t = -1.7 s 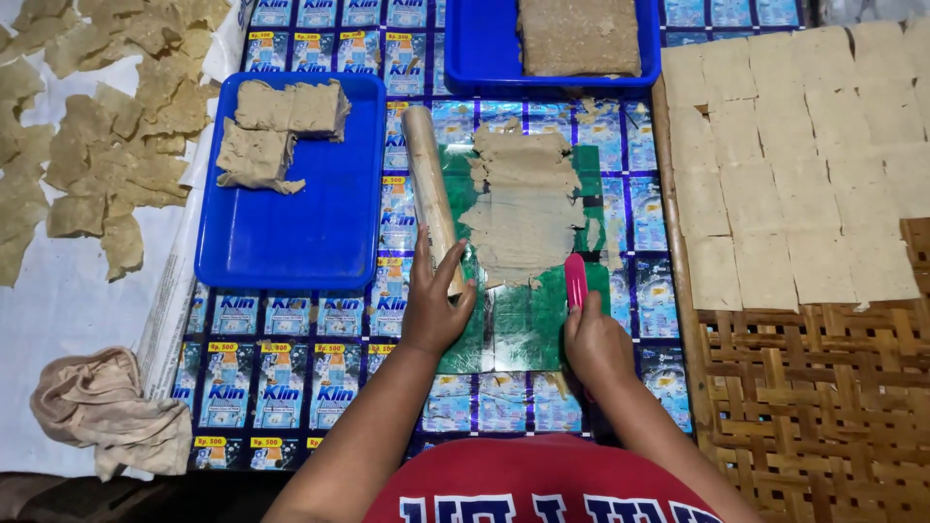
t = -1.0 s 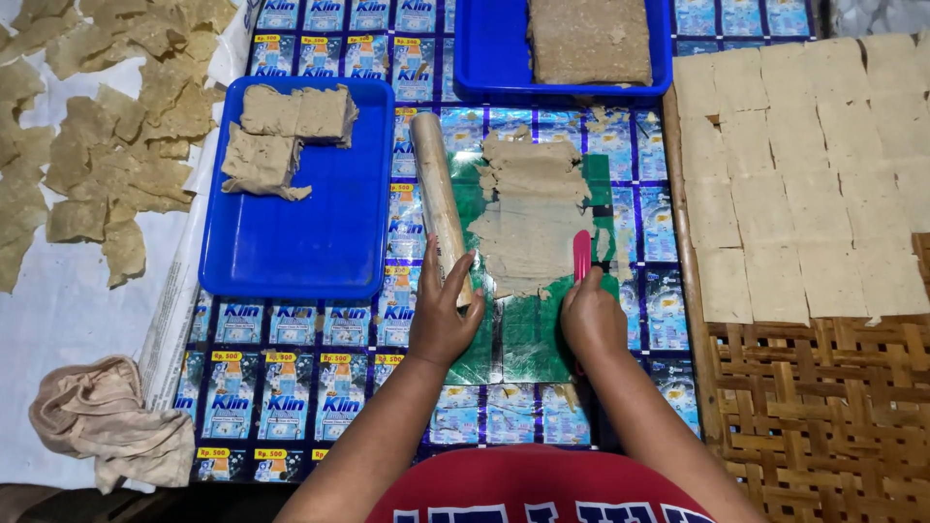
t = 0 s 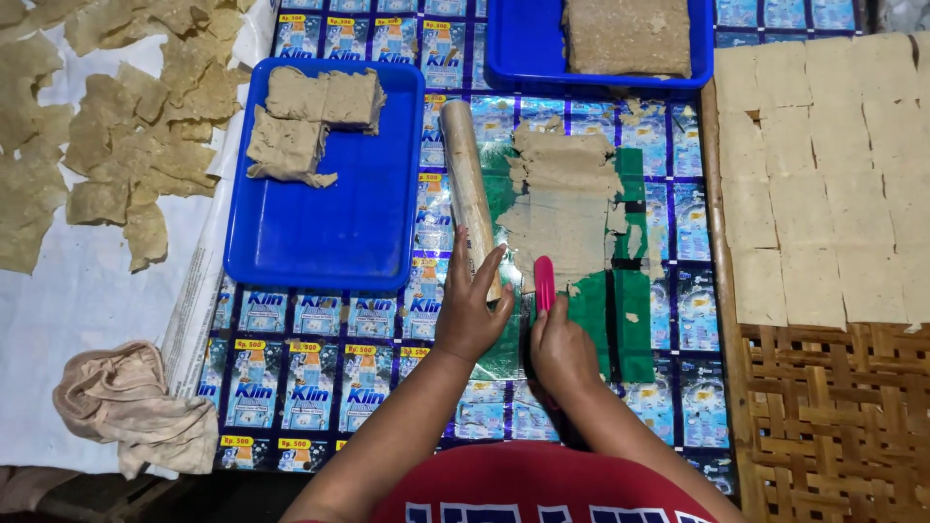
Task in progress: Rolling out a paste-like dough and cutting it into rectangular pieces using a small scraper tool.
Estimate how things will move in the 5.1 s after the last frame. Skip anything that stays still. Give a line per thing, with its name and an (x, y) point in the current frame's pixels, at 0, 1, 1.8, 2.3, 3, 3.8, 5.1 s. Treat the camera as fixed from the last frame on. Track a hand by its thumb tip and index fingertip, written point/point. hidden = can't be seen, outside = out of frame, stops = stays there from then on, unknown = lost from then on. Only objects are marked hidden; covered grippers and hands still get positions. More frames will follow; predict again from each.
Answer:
pink plastic scraper: (546, 317) (542, 273) (684, 225) (612, 252) (620, 247) (663, 208) (641, 224)
right hand: (542, 318)/(557, 306) (538, 271)/(549, 269) (672, 223)/(686, 228) (611, 248)/(627, 240) (618, 240)/(633, 237) (654, 215)/(657, 218) (633, 235)/(634, 235)

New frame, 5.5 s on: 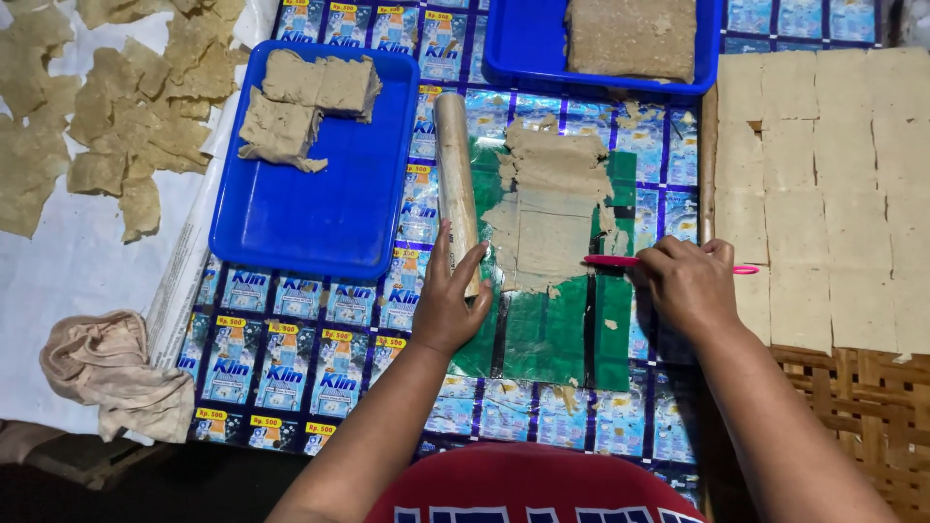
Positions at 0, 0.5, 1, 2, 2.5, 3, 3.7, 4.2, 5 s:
pink plastic scraper: (657, 264) (625, 261) (573, 259) (550, 343) (642, 327) (661, 273) (690, 300) stops
ragged sheet of beige dough: (549, 208) (549, 208) (549, 208) (557, 198) (568, 184) stops
thin rectangular dough piece: hidden hidden hidden (564, 239) (564, 239) (569, 223) (588, 253) (764, 337) outside
left hand: (483, 280)/(488, 244) (485, 279)/(489, 242) (482, 279)/(487, 243) (490, 288)/(484, 245) (569, 289)/(556, 237) (580, 238)/(573, 234) (569, 230)/(563, 229) (669, 326)/(666, 318) (676, 339)/(678, 328)
right hand: (646, 268)/(646, 272) (616, 263)/(616, 268) (563, 259)/(565, 261) (554, 353)/(540, 311) (636, 322)/(621, 301) (651, 264)/(652, 270) (659, 251)/(619, 238) (834, 348)/(821, 330) outside

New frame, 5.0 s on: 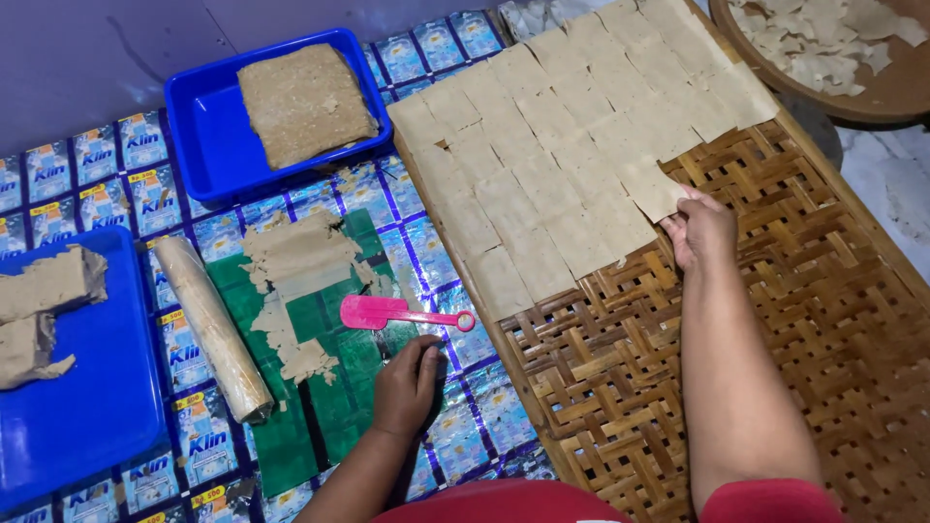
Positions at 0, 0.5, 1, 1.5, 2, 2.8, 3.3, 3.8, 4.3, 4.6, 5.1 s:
pink plastic scraper: (403, 315) (403, 315) (403, 315) (387, 333) (412, 315) (296, 335) (339, 260) (323, 222) (322, 252) (336, 283) (356, 269)
left hand: (434, 353)/(436, 343) (434, 352)/(438, 340) (423, 348)/(443, 343) (268, 402)/(272, 404) (257, 410)/(236, 389) (247, 407)/(233, 381) (248, 398)/(250, 367) (262, 252)/(256, 231) (292, 315)/(288, 289) (318, 318)/(293, 280) (328, 319)/(299, 278)
right hand: (684, 203)/(684, 189) (688, 211)/(690, 193) (565, 247)/(554, 262) (386, 364)/(376, 341) (444, 324)/(424, 306) (334, 334)/(308, 327) (363, 265)/(363, 257) (347, 225)/(351, 227) (358, 267)/(330, 244) (365, 314)/(336, 280) (394, 300)/(359, 266)

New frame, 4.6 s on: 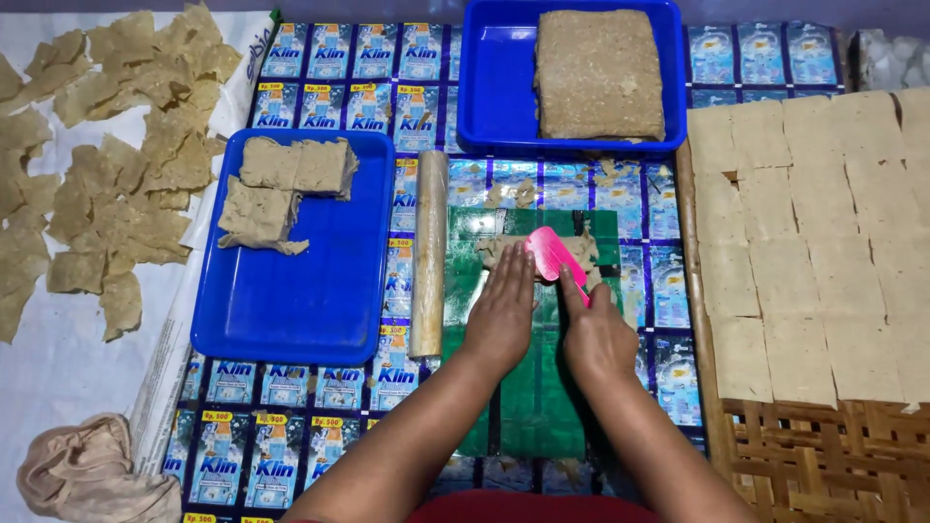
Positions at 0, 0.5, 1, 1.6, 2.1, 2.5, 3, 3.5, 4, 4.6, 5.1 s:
pink plastic scraper: (575, 279) (598, 272) (506, 405) stops
rolling pin: (429, 253) (429, 253) (437, 260) (531, 277) (530, 275) (532, 283) (530, 287) (528, 292) (527, 264) (524, 293) (526, 323)
ragged sheet of beige dough: (538, 256) (540, 258) (528, 282) stops
left hand: (533, 300)/(528, 255) (539, 304)/(532, 254) (427, 337)/(402, 295) (484, 309)/(494, 265) (480, 253)/(468, 255) (476, 255)/(466, 264) (478, 263)/(476, 233) (478, 278)/(474, 250) (469, 220)/(469, 179) (469, 278)/(468, 240) (479, 325)/(470, 285)
right hand: (580, 318)/(562, 268) (612, 315)/(590, 264) (513, 410)/(504, 380) (584, 251)/(605, 263) (581, 244)/(596, 261) (586, 246)/(596, 269) (588, 255)/(587, 210) (581, 270)/(586, 229) (577, 211)/(583, 167) (573, 269)/(582, 231) (573, 320)/(597, 277)

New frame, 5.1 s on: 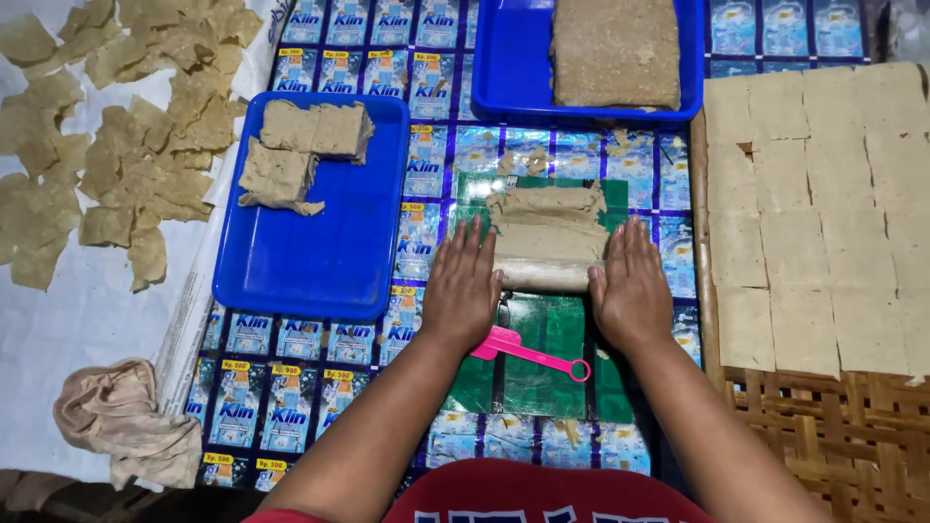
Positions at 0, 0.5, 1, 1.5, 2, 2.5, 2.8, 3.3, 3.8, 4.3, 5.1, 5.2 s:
rolling pin: (545, 276) (548, 226) (542, 250) (543, 283) (543, 243) (545, 228) (540, 251) (545, 235) (539, 215) (502, 210) (538, 282) (540, 280)
left hand: (499, 268)/(491, 231) (495, 184)/(491, 145) (493, 228)/(488, 198) (493, 305)/(490, 262) (503, 212)/(492, 178) (492, 187)/(488, 142) (497, 233)/(492, 200) (515, 249)/(497, 216) (505, 233)/(479, 233) (450, 228)/(448, 249) (499, 263)/(485, 267) (503, 256)/(488, 258)
right hand: (593, 270)/(619, 227) (600, 178)/(612, 134) (589, 222)/(593, 190) (586, 294)/(612, 247) (585, 208)/(604, 171) (583, 175)/(600, 139) (580, 228)/(588, 190) (647, 270)/(641, 257) (637, 278)/(627, 253) (628, 307)/(620, 300) (570, 287)/(583, 245) (573, 284)/(593, 240)

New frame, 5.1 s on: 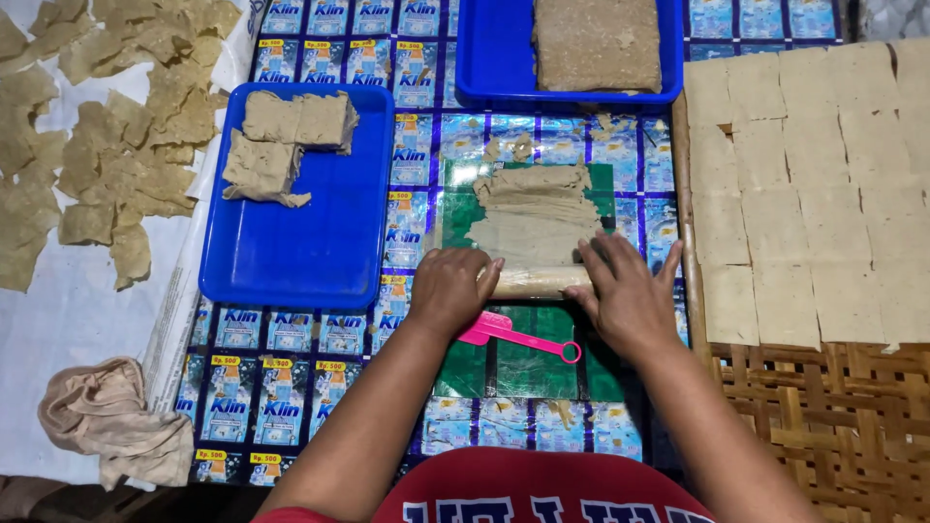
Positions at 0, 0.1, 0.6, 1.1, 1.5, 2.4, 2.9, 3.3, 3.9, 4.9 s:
pink plastic scraper: (507, 336) (507, 336) (507, 336) (507, 336) (507, 336) (507, 336) (517, 348) (592, 351) (585, 317) (515, 323)
rolling pin: (538, 282) (539, 281) (533, 237) (530, 284) (530, 239) (530, 244) (436, 217) (441, 232) (440, 227) (437, 222)
left hand: (498, 265)/(484, 269) (502, 257)/(487, 260) (487, 163)/(466, 135) (489, 287)/(477, 244) (479, 194)/(470, 157) (511, 264)/(493, 220) (449, 284)/(414, 260) (459, 306)/(430, 267) (458, 300)/(431, 263) (455, 297)/(430, 257)
right hand: (569, 287)/(580, 244) (572, 284)/(590, 239) (575, 179)/(584, 149) (567, 294)/(600, 247) (575, 202)/(582, 162) (571, 227)/(580, 189) (517, 349)/(514, 332) (589, 341)/(604, 342) (585, 306)/(597, 303) (519, 317)/(532, 309)

